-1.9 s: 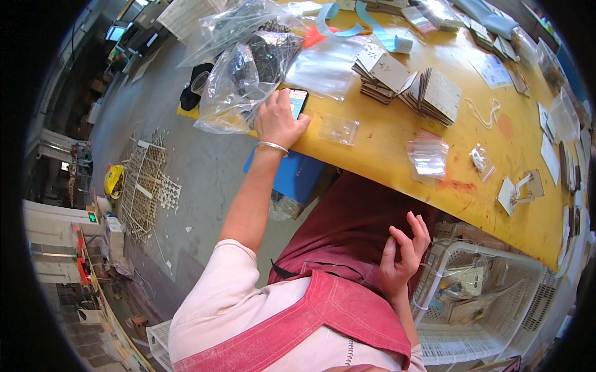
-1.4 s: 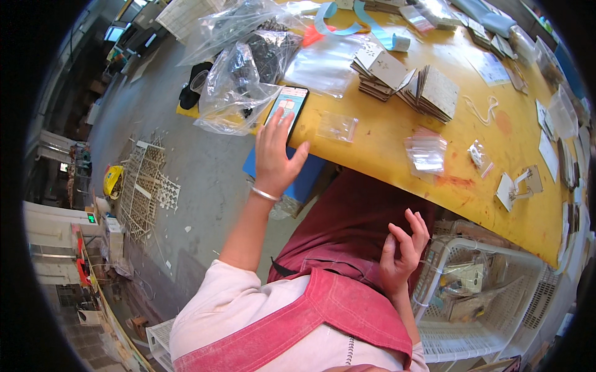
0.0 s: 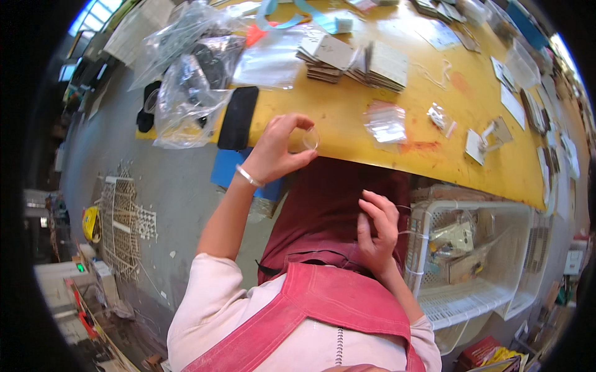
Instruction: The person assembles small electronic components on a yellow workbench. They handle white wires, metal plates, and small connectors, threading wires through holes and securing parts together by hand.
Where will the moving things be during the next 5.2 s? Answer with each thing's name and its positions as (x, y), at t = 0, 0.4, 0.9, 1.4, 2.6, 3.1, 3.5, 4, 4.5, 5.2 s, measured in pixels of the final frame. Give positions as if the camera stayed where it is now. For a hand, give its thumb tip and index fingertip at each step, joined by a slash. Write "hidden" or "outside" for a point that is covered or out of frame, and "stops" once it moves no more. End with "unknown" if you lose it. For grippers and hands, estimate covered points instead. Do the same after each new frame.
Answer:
small clear zip bag: (304, 139) (345, 202) (346, 206) (352, 221) (370, 231) (372, 231) (371, 231) (372, 232) (408, 222) (397, 221)
bunch of white wires: hidden hidden hidden hidden (459, 227) (452, 220) (449, 218) (439, 222) (435, 222) (432, 223)
left hand: (311, 149)/(310, 123) (349, 214)/(355, 193) (347, 215)/(352, 188) (366, 234)/(357, 219) (380, 241)/(375, 230) (382, 241)/(377, 230) (381, 242)/(376, 231) (380, 241)/(375, 231) (420, 229)/(420, 219) (409, 226)/(405, 218)
right hand: (363, 216)/(363, 204) (345, 224)/(353, 203) (348, 220)/(352, 212) (436, 218)/(441, 210) (482, 229)/(479, 228) (471, 228)/(467, 219) (465, 226)/(464, 216) (467, 225)/(465, 215) (447, 225)/(445, 218) (452, 228)/(448, 219)

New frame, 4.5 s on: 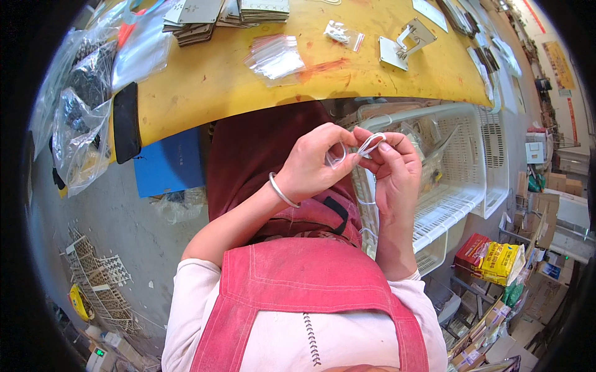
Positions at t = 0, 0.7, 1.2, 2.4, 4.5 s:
small clear zip bag: (335, 154) (323, 158) (323, 158) (316, 170) (318, 170)
bunch of white wires: (369, 145) (365, 146) (359, 151) (315, 172) (317, 170)
left hand: (354, 158)/(349, 146) (340, 158)/(332, 151) (340, 159)/(327, 150) (336, 166)/(325, 156) (331, 170)/(326, 161)
right hand: (384, 143)/(378, 137) (391, 145)/(383, 137) (398, 148)/(386, 137) (347, 178)/(338, 159) (311, 194)/(326, 173)

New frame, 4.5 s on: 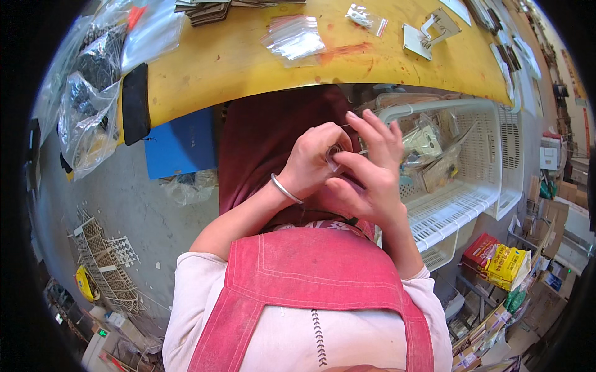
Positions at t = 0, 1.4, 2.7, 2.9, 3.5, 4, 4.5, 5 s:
small clear zip bag: (334, 156) (335, 139) (332, 104) (350, 19) (370, 17) stops
bunch of white wires: (333, 156) (339, 138) (328, 99) (349, 18) (367, 17) stops
single short white wire: hidden hidden (378, 147) (431, 118) (430, 114) (429, 110) (447, 97) (457, 68)
left hand: (348, 158)/(343, 148) (343, 144)/(346, 126) (332, 66)/(328, 74) (343, 1)/(339, 1) (386, 74)/(396, 53) (426, 109)/(431, 99) (448, 94)/(445, 86) (446, 71)/(436, 75)
right hand: (327, 182)/(343, 160) (358, 143)/(353, 137) (385, 139)/(387, 144) (422, 123)/(421, 123) (411, 111)/(414, 113) (438, 112)/(438, 110) (452, 99)/(451, 81) (469, 74)/(459, 75)

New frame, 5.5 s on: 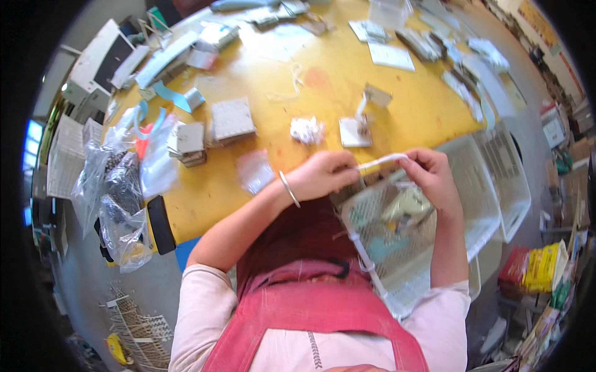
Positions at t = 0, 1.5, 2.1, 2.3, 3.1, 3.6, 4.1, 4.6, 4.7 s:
single short white wire: (380, 161) (298, 109) (293, 81) (329, 42) (401, 87) (393, 101) (382, 111) (390, 141) (391, 140)
looped cream string: (289, 86) (295, 77) (262, 59) (263, 64) (270, 86) stops
left hand: (356, 175)/(352, 172) (288, 68)/(288, 68) (257, 48)/(259, 45) (245, 53)/(248, 52) (398, 89)/(397, 93) (375, 97)/(370, 110) (359, 114)/(356, 127) (359, 154)/(355, 161) (356, 151)/(353, 157)
right hand: (399, 161)/(396, 165) (318, 108)/(319, 100) (307, 66)/(301, 72) (332, 36)/(325, 42) (404, 88)/(399, 98) (408, 106)/(403, 108) (405, 107)/(403, 113) (419, 127)/(418, 133) (423, 127)/(422, 133)

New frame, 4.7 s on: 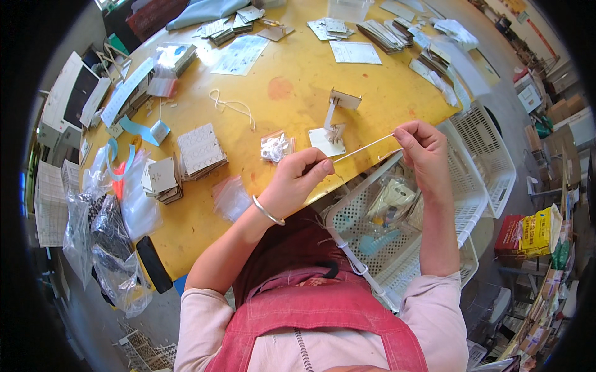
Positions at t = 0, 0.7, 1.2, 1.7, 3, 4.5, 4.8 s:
single short white wire: (363, 148) (340, 197) (335, 188) (345, 165) (343, 169) hidden (347, 150)
left hand: (329, 165)/(327, 170) (334, 198)/(330, 195) (330, 191)/(323, 190) (318, 140)/(312, 140) (334, 134)/(331, 119) (332, 144)/(336, 137) (331, 140)/(334, 133)
right hand: (395, 130)/(395, 136) (368, 185)/(364, 170) (338, 192)/(335, 192) (352, 174)/(349, 176) (348, 172)/(346, 176) (345, 153)/(349, 157) (346, 154)/(349, 157)

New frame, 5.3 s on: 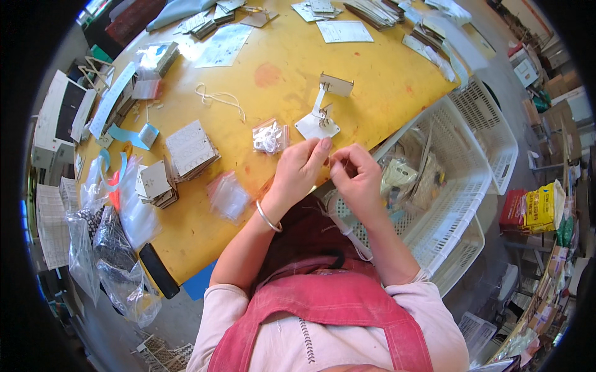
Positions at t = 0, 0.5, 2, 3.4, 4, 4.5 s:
single short white wire: (330, 158) (326, 175) (344, 165) (362, 136) (343, 121) (341, 121)
left hand: (324, 142)/(320, 153) (319, 162)/(312, 174) (313, 97)/(306, 97) (307, 121)/(299, 122) (309, 120)/(302, 121) (312, 118)/(304, 120)
right hand: (333, 161)/(335, 162) (330, 178)/(332, 179) (346, 166)/(346, 168) (353, 132)/(353, 136) (343, 123)/(348, 123) (341, 123)/(347, 123)

